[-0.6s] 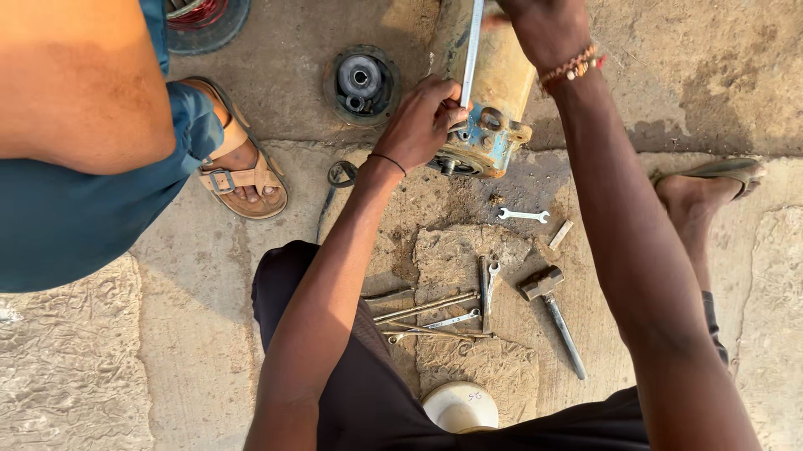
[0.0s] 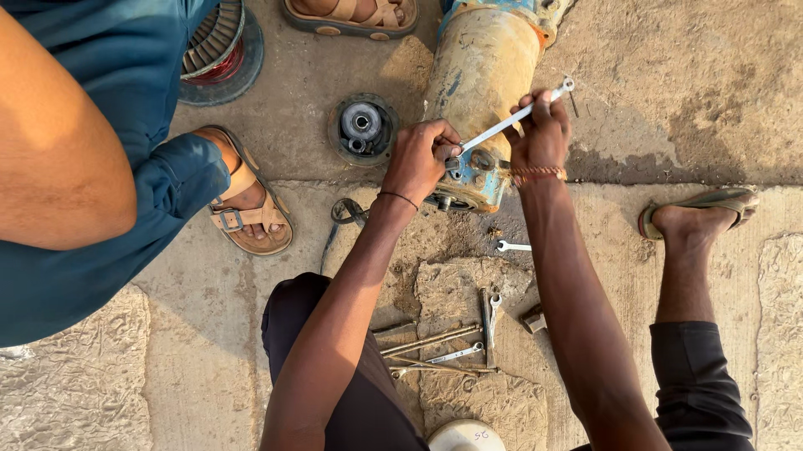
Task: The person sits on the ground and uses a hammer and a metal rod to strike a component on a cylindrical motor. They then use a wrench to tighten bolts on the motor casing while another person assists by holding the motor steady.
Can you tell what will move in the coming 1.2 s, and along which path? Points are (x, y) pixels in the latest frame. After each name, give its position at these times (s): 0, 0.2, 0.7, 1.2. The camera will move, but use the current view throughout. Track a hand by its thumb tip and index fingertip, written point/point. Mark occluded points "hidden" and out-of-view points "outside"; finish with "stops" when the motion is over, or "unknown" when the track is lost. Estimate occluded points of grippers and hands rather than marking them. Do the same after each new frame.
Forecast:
long silver combination wrench: (512, 119) (513, 131) (412, 114) (565, 125)
left hand: (456, 148)/(457, 142) (455, 150)/(454, 146) (457, 151)/(442, 149) (443, 156)/(446, 139)
right hand: (543, 85)/(533, 89) (539, 108)/(532, 110) (375, 93)/(385, 96) (569, 119)/(554, 123)

